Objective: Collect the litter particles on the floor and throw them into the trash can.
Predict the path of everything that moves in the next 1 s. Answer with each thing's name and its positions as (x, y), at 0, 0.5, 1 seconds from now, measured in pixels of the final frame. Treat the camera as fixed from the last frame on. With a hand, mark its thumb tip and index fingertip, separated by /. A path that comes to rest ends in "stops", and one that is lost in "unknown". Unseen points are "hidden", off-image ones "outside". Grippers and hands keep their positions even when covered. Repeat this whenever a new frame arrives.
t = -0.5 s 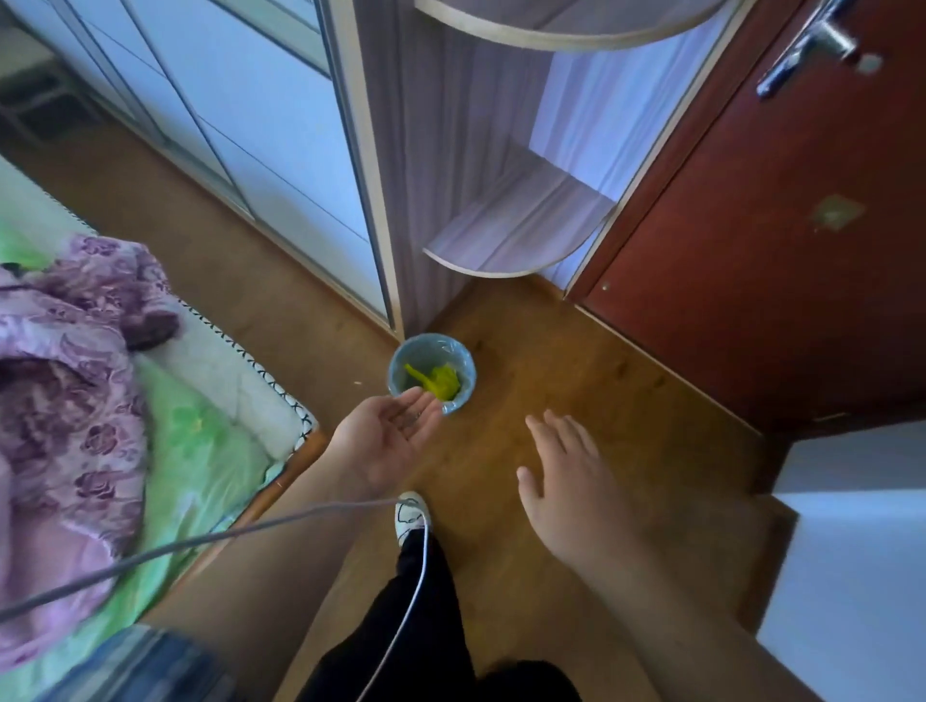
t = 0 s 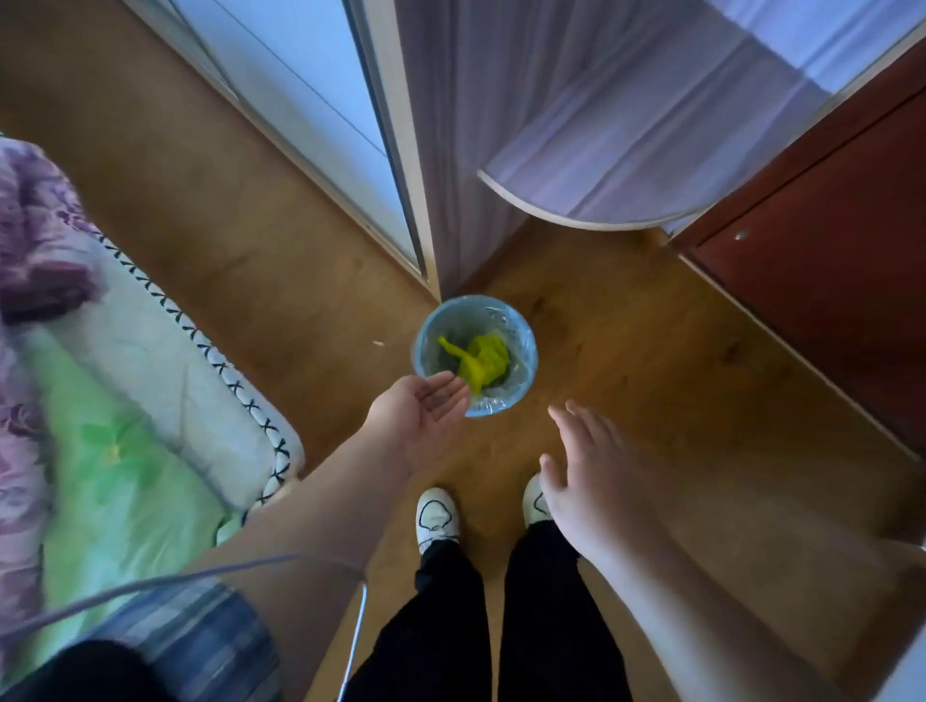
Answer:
left hand: (424, 390)/(452, 388) (429, 350)/(467, 356) (430, 341)/(474, 341)
right hand: (546, 455)/(554, 407) (511, 387)/(508, 365) (488, 345)/(487, 326)

